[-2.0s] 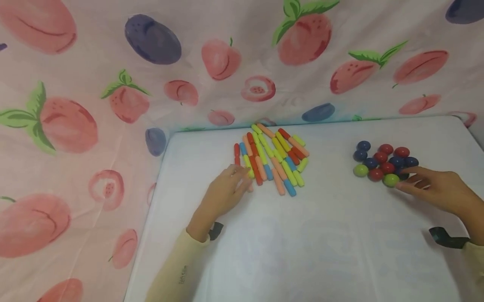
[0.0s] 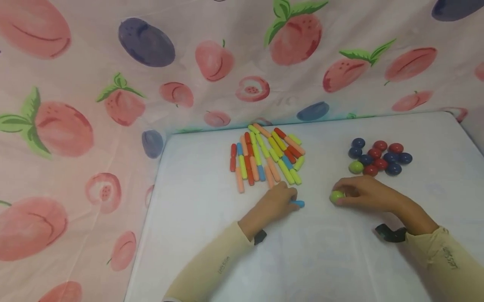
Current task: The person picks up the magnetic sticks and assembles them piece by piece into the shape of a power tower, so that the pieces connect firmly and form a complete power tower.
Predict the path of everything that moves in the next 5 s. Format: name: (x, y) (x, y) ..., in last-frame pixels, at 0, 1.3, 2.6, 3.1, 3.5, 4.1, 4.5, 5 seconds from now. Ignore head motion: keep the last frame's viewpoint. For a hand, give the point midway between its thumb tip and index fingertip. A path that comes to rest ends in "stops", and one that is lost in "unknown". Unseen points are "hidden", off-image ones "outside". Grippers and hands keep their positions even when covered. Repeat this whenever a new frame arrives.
green magnetic ball: (337, 197) (330, 201) (325, 202) hidden hidden hidden hidden hidden
blue magnetic stick: (297, 203) (314, 195) (316, 189) (320, 197) (304, 206) (304, 205) (308, 203) (304, 206)
short yellow magnetic stick: (296, 177) (298, 178) (312, 200) (316, 209) (296, 188) stops
red magnetic ball: (371, 170) (371, 170) (371, 170) (371, 170) (362, 178) (349, 190) (324, 202) (320, 211)
left hand: (298, 205) (299, 176) (311, 201) (319, 208) (296, 204) (298, 202) stops
right hand: (336, 198) (328, 202) (326, 205) (322, 194) (360, 174) (349, 192) (323, 206) (337, 184)

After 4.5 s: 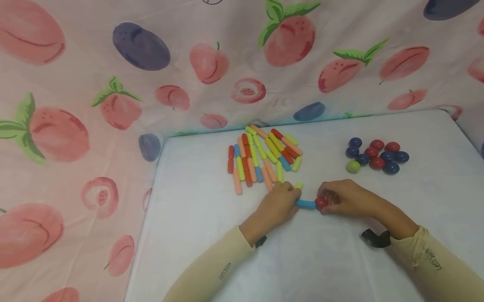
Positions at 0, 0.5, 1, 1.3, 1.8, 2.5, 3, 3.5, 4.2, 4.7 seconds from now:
green magnetic ball: hidden hidden hidden hidden hidden hidden (292, 211) (292, 204) (293, 195) (303, 179)
blue magnetic stick: (306, 204) (302, 207) (298, 213) (299, 214) (299, 214) (301, 215) (305, 214) (303, 213) (302, 209) (300, 192)
short yellow magnetic stick: (298, 187) (297, 189) (298, 198) (299, 199) (299, 198) (297, 200) (297, 199) (302, 196) (306, 194) (315, 190)
red magnetic ball: (321, 202) (318, 211) (312, 222) (314, 224) (315, 221) (317, 219) (322, 216) (318, 221) (312, 222) (296, 206)
green magnetic ball: (353, 167) (353, 167) (342, 176) (317, 192) (310, 191) (307, 191) (304, 186) (313, 191) (322, 194) (327, 201)
short yellow magnetic stick: (296, 164) (296, 164) (296, 164) (296, 164) (296, 164) (316, 177) (313, 199) (316, 205) (317, 208) (312, 203)
left hand: (299, 200) (298, 203) (296, 204) (295, 204) (295, 206) (294, 208) (297, 209) (298, 204) (298, 202) (282, 192)
right hand: (321, 206) (334, 183) (342, 177) (318, 193) (305, 166) (318, 182) (314, 198) (315, 191) (318, 195) (325, 204)

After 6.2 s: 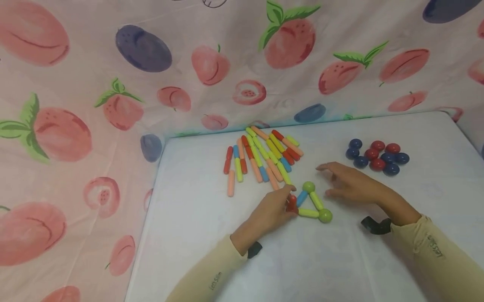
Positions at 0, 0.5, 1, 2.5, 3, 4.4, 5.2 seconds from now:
green magnetic ball: (309, 187) (332, 202) (337, 212) (327, 220) (319, 221) hidden (288, 199)
blue magnetic stick: (301, 198) (318, 193) (323, 201) (323, 203) (326, 208) (315, 208) (302, 210)
short yellow magnetic stick: (317, 200) (319, 208) (321, 216) (311, 213) (309, 207) (304, 193) (305, 196)
red magnetic ball: (292, 207) (304, 184) (309, 190) (318, 189) (331, 193) (331, 205) (316, 222)
green magnetic ball: (325, 216) (304, 213) (305, 220) (296, 205) (300, 194) (305, 183) (320, 192)
short yellow magnetic stick: (309, 213) (304, 198) (307, 205) (308, 197) (316, 195) (317, 194) (318, 206)
red magnetic stick: (292, 200) (311, 178) (318, 185) (326, 186) (336, 189) (335, 198) (321, 217)
blue magnetic stick: (264, 174) hidden hidden (298, 200) (303, 188) (309, 178) (324, 187)
red magnetic stick: (244, 166) (244, 166) (244, 166) (244, 166) hidden (304, 204) (291, 193)
dark blue magnetic ball: (391, 169) (391, 169) (391, 169) (391, 169) (391, 169) (391, 169) (374, 180)
left hand: (297, 201) (268, 177) (265, 180) (297, 201) (245, 163) (304, 208) (295, 196)

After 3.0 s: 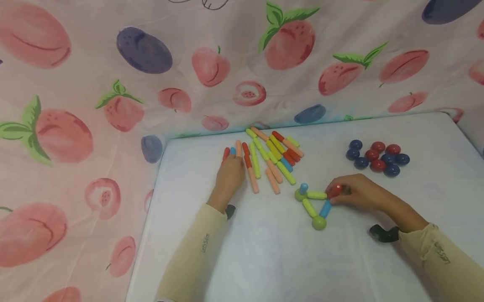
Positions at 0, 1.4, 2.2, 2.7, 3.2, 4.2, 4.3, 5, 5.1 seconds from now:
green magnetic ball: (319, 222) hidden (288, 200) (295, 194) (295, 190) (301, 192) stops
blue magnetic stick: (326, 209) (316, 209) (303, 211) (307, 214) hidden hidden hidden (297, 205) (297, 205)
short yellow magnetic stick: (309, 208) (304, 194) (305, 197) (310, 194) (311, 194) (314, 200) (314, 200) (312, 205) (312, 205)
red magnetic ball: (331, 194) (331, 206) (316, 223) (313, 222) hidden hidden hidden (290, 221) (290, 221)
green magnetic ball: (300, 195) (305, 184) (320, 193) (323, 196) (326, 200) (329, 211) (328, 212) (325, 219) (325, 219)
short yellow magnetic stick: (316, 195) (317, 195) (318, 207) (317, 207) (317, 208) (316, 216) (315, 215) (311, 220) (311, 220)
red magnetic stick: (337, 190) (335, 198) (322, 218) hidden hidden hidden hidden hidden hidden
blue magnetic stick: (303, 189) (309, 178) (324, 188) (329, 188) (330, 196) hidden hidden hidden hidden
red magnetic stick: hidden (304, 205) (292, 194) (296, 188) (298, 182) (304, 184) stops
dark blue magnetic ball: (392, 170) (392, 170) (374, 181) (326, 213) (303, 211) (300, 218) stops
red magnetic ball: (378, 166) (378, 166) (378, 166) (378, 166) (376, 164) (333, 203) (333, 204) (332, 212) (332, 212)
left hand: (245, 164) (304, 209) (295, 197) (316, 220) (306, 218) (304, 223) (304, 223) (290, 202) (288, 192)
right hand: (328, 198) (340, 199) (367, 184) (324, 216) (371, 170) (332, 205) (332, 206) (334, 208) (338, 199)

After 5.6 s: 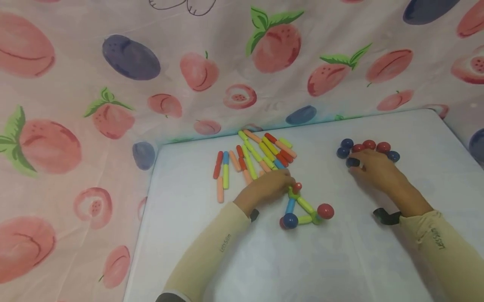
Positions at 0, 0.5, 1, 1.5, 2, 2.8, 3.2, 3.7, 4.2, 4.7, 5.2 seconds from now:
green magnetic ball: (293, 192) (293, 192) (303, 194) (316, 195) (325, 200) (329, 207) stops
blue magnetic stick: (290, 206) (290, 206) (297, 205) (302, 199) (311, 194) (319, 196) stops
short yellow magnetic stick: (305, 205) (305, 205) (311, 209) (314, 206) (318, 208) stops
red magnetic ball: (284, 222) (284, 222) hidden hidden hidden (304, 184) stops
green magnetic ball: (318, 218) (318, 218) (321, 224) (311, 226) (303, 220) (301, 214) stops
short yellow magnetic stick: (305, 220) (305, 220) (307, 222) (300, 215) (300, 202) (303, 202) (304, 202) (305, 200) (305, 198) (305, 196) (305, 194)
blue magnetic stick: hidden hidden hidden hidden hidden (304, 190) (302, 192) (295, 198) hidden hidden hidden
dark blue magnetic ball: (290, 221) (290, 221) (291, 218) (286, 199) (297, 186) (313, 182) stops
red magnetic ball: (325, 211) (325, 211) (329, 219) (317, 221) (305, 212) hidden hidden hidden (298, 203) (304, 204) (303, 203)
dark blue magnetic ball: (352, 162) (339, 173) (307, 183) (324, 186) (333, 191) (337, 198) (337, 198) (337, 198) (337, 198) (337, 197) (340, 195)
left hand: (294, 191) (286, 193) (298, 211) (288, 206) (306, 211) (301, 192) (297, 188) (291, 199) (303, 203) (307, 205) (281, 182)
right hand: (350, 164) (335, 175) (308, 185) (322, 189) (329, 194) (332, 202) (332, 201) (332, 201) (332, 201) (332, 201) (336, 198)

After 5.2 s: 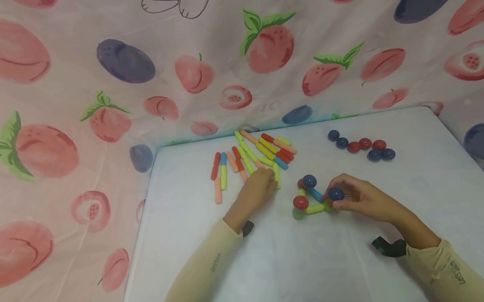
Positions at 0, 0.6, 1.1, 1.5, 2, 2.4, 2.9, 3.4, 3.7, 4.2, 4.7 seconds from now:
green magnetic ball: (327, 206) (330, 205) (330, 206) (329, 207) (329, 208) (330, 208) (322, 214) (306, 212) (306, 212) (298, 207) (290, 201)
blue magnetic stick: (316, 195) (317, 194) (316, 194) (316, 194) (316, 193) (317, 194) (314, 196) (314, 199) (313, 201) (314, 200) (306, 199)
red magnetic ball: (301, 184) (302, 184) hidden hidden hidden (301, 182) (312, 185) (322, 187) (322, 187) (320, 186) (321, 198)
green magnetic ball: (298, 213) (298, 213) hidden hidden hidden hidden hidden (291, 184) (291, 184) (293, 182) (301, 175)
short yellow magnetic stick: (302, 193) (302, 192) hidden hidden hidden hidden (300, 195) (305, 185) (304, 186) (307, 187) (309, 186)
blue magnetic stick: hidden hidden hidden hidden hidden hidden hidden (297, 172) (299, 173) (301, 172) (315, 173)
dark blue magnetic ball: (309, 181) (309, 180) (311, 181) (310, 181) (311, 182) (313, 182) (307, 184) (315, 178) (320, 182) (330, 180) (331, 185)
red magnetic ball: (300, 202) (301, 202) hidden hidden hidden hidden (290, 196) (303, 161) (306, 162) (310, 163) (329, 169)
dark blue magnetic ball: (336, 194) (340, 193) (341, 192) (339, 194) (338, 194) (338, 195) (330, 204) (301, 205) (300, 205) (301, 199) (291, 189)
long yellow magnetic stick: (277, 176) (285, 178) (328, 200) (322, 202) (322, 203) (323, 202) (310, 206) (297, 194) hidden hidden hidden
left hand: (278, 181) (281, 187) (318, 199) (309, 205) (309, 204) (309, 201) (290, 207) (302, 204) (304, 201) (302, 196) (281, 185)
right hand: (332, 196) (336, 195) (334, 195) (334, 195) (334, 196) (333, 197) (322, 208) (317, 184) (315, 188) (321, 187) (322, 194)

